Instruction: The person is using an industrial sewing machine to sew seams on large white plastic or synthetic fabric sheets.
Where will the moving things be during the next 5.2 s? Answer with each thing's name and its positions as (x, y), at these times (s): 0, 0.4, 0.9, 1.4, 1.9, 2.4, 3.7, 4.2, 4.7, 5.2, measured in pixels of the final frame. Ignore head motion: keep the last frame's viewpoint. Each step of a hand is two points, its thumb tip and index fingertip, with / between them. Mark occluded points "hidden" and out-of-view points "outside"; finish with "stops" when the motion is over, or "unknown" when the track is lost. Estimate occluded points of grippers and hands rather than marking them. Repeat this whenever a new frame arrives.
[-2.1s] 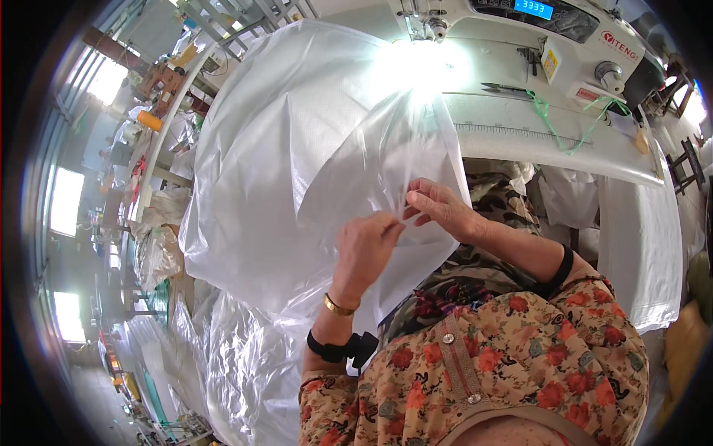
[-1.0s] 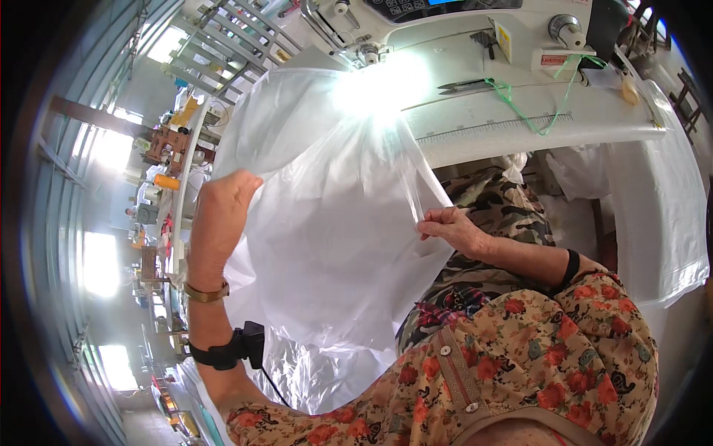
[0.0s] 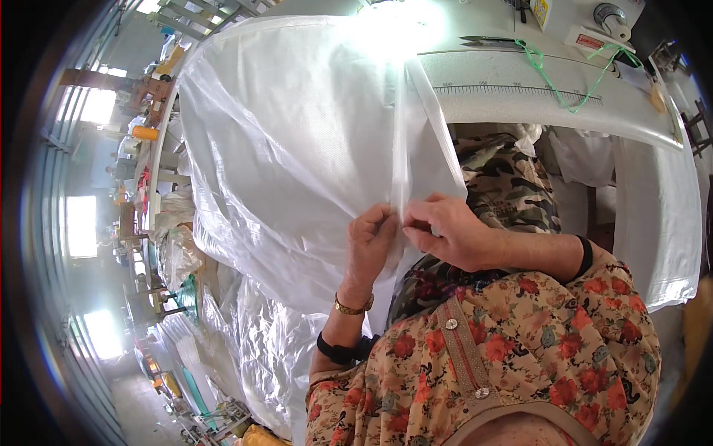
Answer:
large white woven plastic sack: (315, 162) (312, 160) (313, 170) (311, 171) (297, 184) (286, 170) (270, 163) (272, 165) stops
left hand: (394, 215)/(400, 217) (396, 197)/(402, 203) (402, 193)/(406, 193) (409, 190)/(411, 194) (416, 189)/(415, 192) (378, 188)/(375, 194) (345, 208)/(343, 207) (349, 206)/(346, 207) stops
right hand: (410, 233)/(413, 228) (409, 247)/(406, 233) (461, 180)/(465, 158) (466, 186)/(467, 177) (425, 226)/(433, 222) (405, 179)/(409, 172) (407, 59)/(393, 53) (412, 51)/(401, 48) (408, 30)/(398, 30) (395, 34)/(391, 32)

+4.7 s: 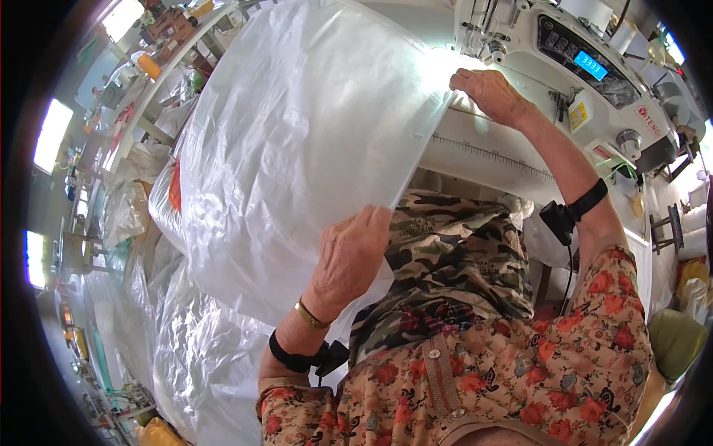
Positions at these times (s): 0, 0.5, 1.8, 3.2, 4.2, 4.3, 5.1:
large white woven plastic sack: (301, 156) (302, 158) (306, 160) (324, 178) (329, 168) (329, 168) (325, 163)
left hand: (382, 227)/(380, 228) (383, 228)/(380, 226) (386, 223)/(384, 228) (436, 241)/(431, 247) (440, 241)/(435, 246) (441, 241)/(436, 246) (459, 214)/(452, 218)
right hand: (467, 88)/(460, 85) (454, 86)/(451, 83) (465, 91)/(456, 87) (464, 92)/(477, 89) (460, 95)/(470, 98) (460, 95)/(470, 99) (465, 92)/(471, 93)

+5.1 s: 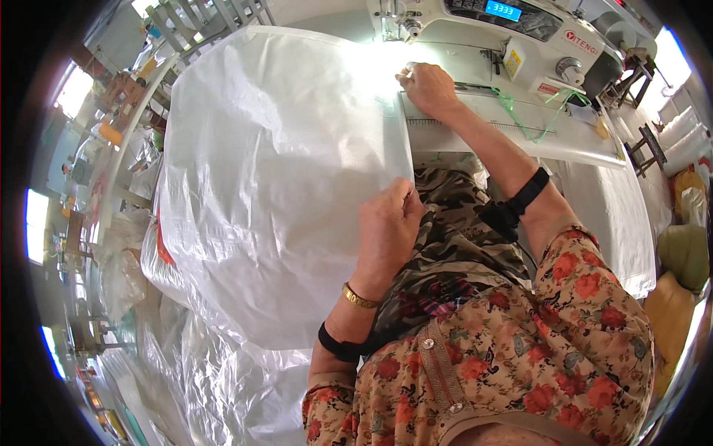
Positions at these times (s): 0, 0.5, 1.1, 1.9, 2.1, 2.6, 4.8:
large white woven plastic sack: (281, 181) (285, 175) (279, 171) (290, 180) (288, 179) (287, 184) (294, 213)
left hand: (415, 191)/(409, 197) (422, 181)/(416, 185) (410, 183)/(404, 181) (370, 255)/(366, 249) (358, 263)/(358, 258) (322, 259)/(327, 254) (381, 278)/(380, 273)
right hand: (398, 76)/(406, 75) (401, 90)/(397, 90) (397, 108)/(396, 108) (394, 226)/(404, 217) (367, 264)/(372, 254) (362, 265)/(366, 272) (401, 301)/(403, 295)

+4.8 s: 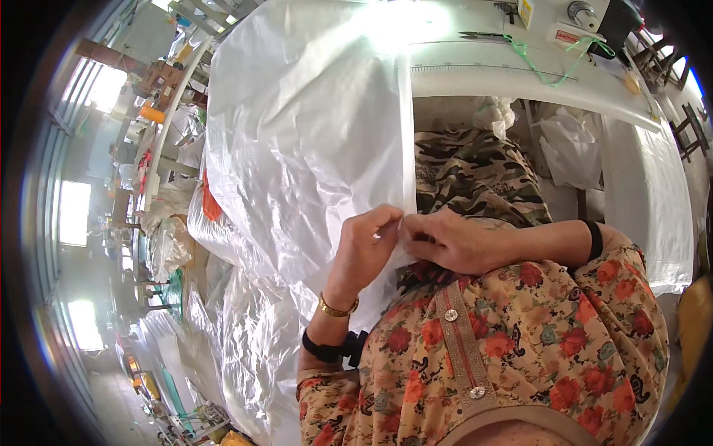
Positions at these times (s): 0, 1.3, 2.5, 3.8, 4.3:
large white woven plastic sack: (310, 156) (307, 131) (315, 130) (315, 124) (310, 121)
left hand: (397, 223)/(395, 219) (406, 229)/(401, 233) (455, 222)/(453, 221) (438, 135)/(437, 144) (442, 146)/(434, 152)
right hand: (412, 247)/(416, 242) (373, 153)/(370, 145) (425, 80)/(423, 74) (419, 33)/(422, 38) (428, 72)/(429, 69)

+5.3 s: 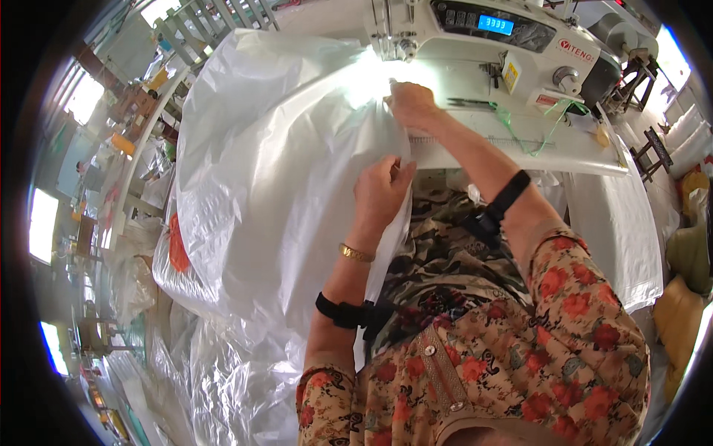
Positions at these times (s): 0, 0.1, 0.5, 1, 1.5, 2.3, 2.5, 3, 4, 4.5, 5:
large white woven plastic sack: (290, 184) (287, 192) (292, 191) (301, 184) (327, 194) (314, 213) (315, 211) (315, 211) (320, 216) (317, 210) (312, 218)
left hand: (405, 168)/(396, 172) (391, 182)/(385, 181) (315, 176)/(317, 170) (309, 168)/(315, 169) (344, 210)/(335, 187) (372, 238)/(362, 243) (383, 240)/(370, 245) (377, 239)/(367, 247) (382, 255)/(382, 271) (311, 234)/(301, 249) (400, 259)/(394, 263)
right hand: (390, 100)/(395, 94) (400, 109)/(403, 99) (386, 243)/(386, 243) (375, 289)/(372, 287) (434, 278)/(430, 276) (403, 250)/(395, 256) (400, 259)/(398, 262) (387, 259)/(396, 267) (392, 299)/(385, 289) (402, 268)/(403, 275) (416, 284)/(421, 282)

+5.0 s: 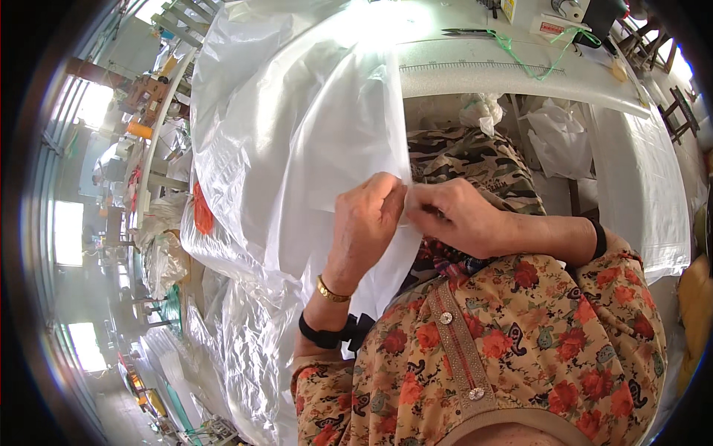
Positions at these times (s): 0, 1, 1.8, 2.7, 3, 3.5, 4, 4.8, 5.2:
large white woven plastic sack: (301, 151) (291, 107) (292, 142) (304, 143) (304, 146) (300, 127) (284, 94) (278, 89) (293, 123)
left hand: (397, 188)/(390, 192) (316, 135)/(320, 144) (399, 202)/(397, 209) (437, 199)/(435, 201) (448, 202)/(444, 204) (441, 203)/(440, 204) (407, 160)/(408, 164) (397, 127)/(394, 132) (416, 108)/(413, 111)
right hand: (415, 215)/(422, 214) (332, 145)/(327, 138) (388, 44)/(400, 43) (402, 53)/(405, 50) (407, 51)/(404, 49) (401, 72)/(400, 69) (374, 39)/(377, 29) (381, 63)/(381, 61) (410, 42)/(407, 39)

